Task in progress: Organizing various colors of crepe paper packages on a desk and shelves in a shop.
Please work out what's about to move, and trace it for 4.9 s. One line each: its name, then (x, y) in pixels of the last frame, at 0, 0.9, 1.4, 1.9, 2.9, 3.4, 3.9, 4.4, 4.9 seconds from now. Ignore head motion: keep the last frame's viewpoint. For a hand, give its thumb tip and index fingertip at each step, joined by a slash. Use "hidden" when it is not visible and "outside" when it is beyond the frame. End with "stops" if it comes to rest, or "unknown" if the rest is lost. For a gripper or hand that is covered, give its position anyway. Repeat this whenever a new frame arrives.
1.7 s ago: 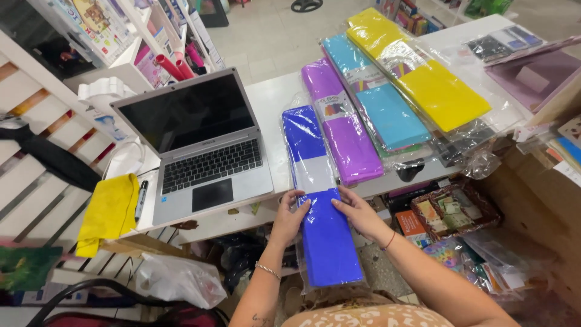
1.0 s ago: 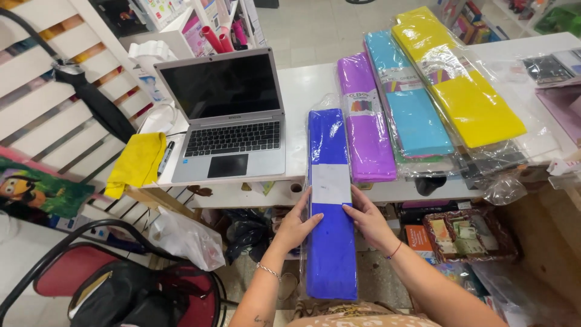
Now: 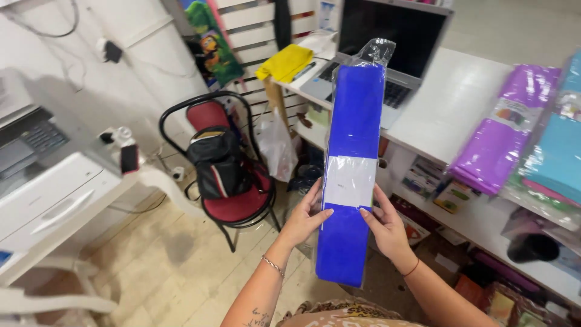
dark blue crepe paper package: (350, 177) outside outside outside outside hidden hidden hidden hidden
left hand: (333, 211)/(321, 176) outside outside outside unknown
right hand: (362, 213)/(374, 186) outside/(125, 307) outside outside outside outside unknown

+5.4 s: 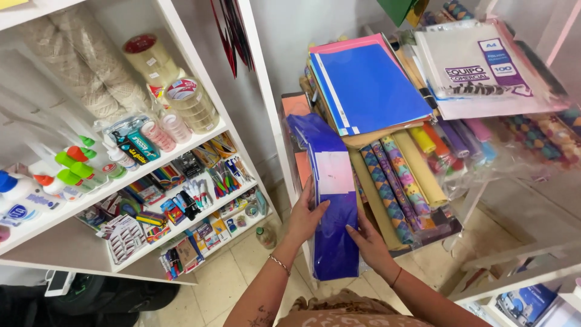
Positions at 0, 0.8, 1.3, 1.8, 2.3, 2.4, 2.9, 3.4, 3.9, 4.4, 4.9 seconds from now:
dark blue crepe paper package: (333, 184) (318, 158) (317, 151) (312, 153) (311, 152) (311, 151) (310, 147) (311, 145) (311, 145) (311, 145) hidden
left hand: (328, 200)/(310, 175) (314, 158)/(297, 139) (310, 150)/(297, 132) (319, 179)/(307, 158) (318, 217)/(315, 182) (318, 215)/(315, 183) (319, 201)/(312, 178) (347, 208)/(346, 188) (420, 267)/(426, 248) outside outside
right hand: (348, 226)/(353, 203) (333, 181)/(336, 162) (327, 170)/(331, 153) (329, 170)/(333, 163) (331, 207)/(331, 192) (332, 206)/(330, 192) (328, 201)/(328, 186) (351, 218)/(359, 198) (421, 287)/(433, 273) outside outside

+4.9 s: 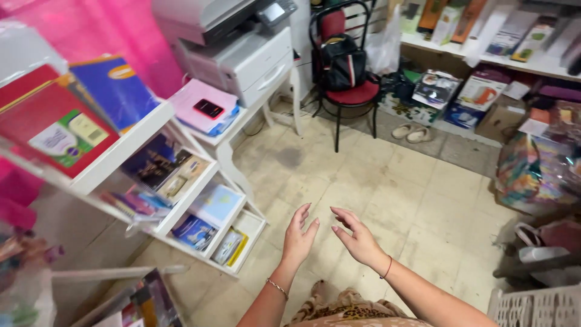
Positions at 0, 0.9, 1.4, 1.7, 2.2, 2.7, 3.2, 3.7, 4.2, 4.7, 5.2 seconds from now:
left hand: (319, 221)/(309, 204) (413, 131)/(412, 118) (479, 98)/(475, 90) (493, 83)/(490, 77) (513, 30)/(512, 26) (536, 14)/(534, 10) outside outside outside outside outside
right hand: (334, 228)/(331, 210) (420, 144)/(428, 131) (487, 109)/(497, 96) (504, 93)/(511, 83) (519, 44)/(527, 36) (540, 28)/(548, 22) outside outside outside outside outside

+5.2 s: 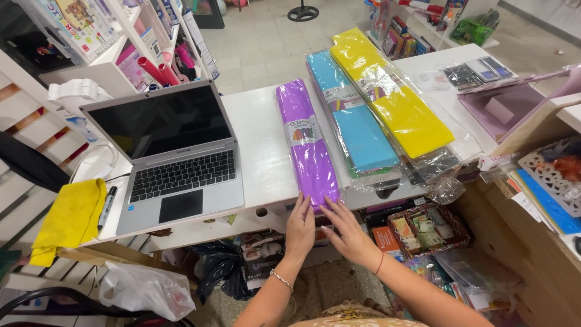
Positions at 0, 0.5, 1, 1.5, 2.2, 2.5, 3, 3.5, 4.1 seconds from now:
purple crepe paper package: (306, 141) (305, 143) (306, 157) (311, 167) (313, 187) (310, 192) (291, 215) (230, 291) outside
left hand: (311, 209)/(310, 196) (311, 201)/(310, 190) (305, 203)/(303, 194) (303, 203)/(293, 195) (306, 218)/(290, 198) (306, 234)/(290, 209) (309, 283)/(283, 253) outside outside
right hand: (322, 228)/(316, 204) (329, 209)/(324, 196) (325, 214)/(325, 194) (319, 224)/(331, 197) (314, 223)/(327, 202) (315, 235)/(326, 208) (322, 273)/(322, 232) outside/(265, 316) outside

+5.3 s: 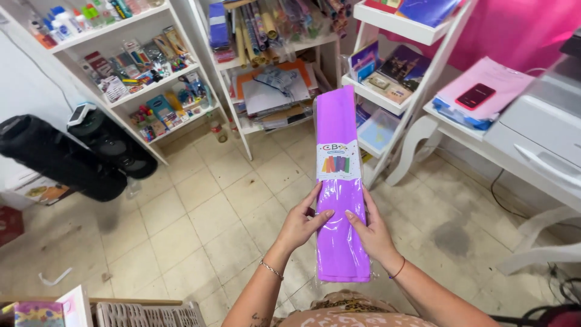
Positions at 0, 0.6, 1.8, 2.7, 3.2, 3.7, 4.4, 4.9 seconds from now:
purple crepe paper package: (339, 175) (281, 156) (234, 92) (222, 56) (221, 50) (224, 41) (225, 29) (227, 32)
left hand: (330, 214)/(319, 184) (277, 181)/(261, 162) (212, 83)/(205, 73) (199, 44)/(197, 36) (198, 36)/(196, 27) (204, 25)/(202, 15) (204, 16)/(202, 3) (209, 21)/(209, 14)
right hand: (345, 216)/(361, 187) (289, 175)/(297, 149) (220, 82)/(231, 68) (198, 34)/(212, 30) (200, 29)/(212, 25) (212, 26)/(219, 18) (214, 18)/(219, 8) (216, 20)/(219, 12)

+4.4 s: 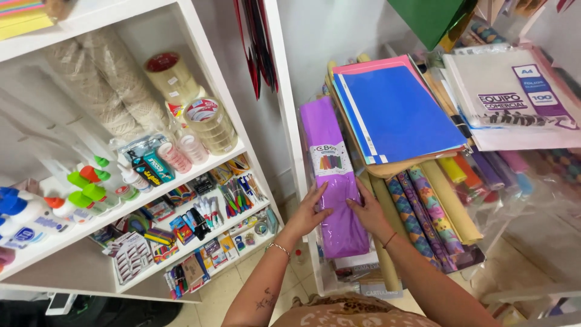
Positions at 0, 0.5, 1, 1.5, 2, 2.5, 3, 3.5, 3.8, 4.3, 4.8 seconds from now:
left hand: (332, 211)/(327, 181) (330, 202)/(328, 182) (331, 202)/(327, 187) (343, 260)/(340, 212) (348, 250)/(337, 208) (340, 232)/(343, 208) (394, 269)/(404, 254) outside outside outside unknown
right hand: (344, 200)/(352, 176) (342, 197)/(347, 176) (346, 217)/(345, 202) (345, 225)/(346, 209) (345, 226)/(347, 209) (349, 228)/(351, 212) (403, 279)/(412, 263) outside outside outside unknown

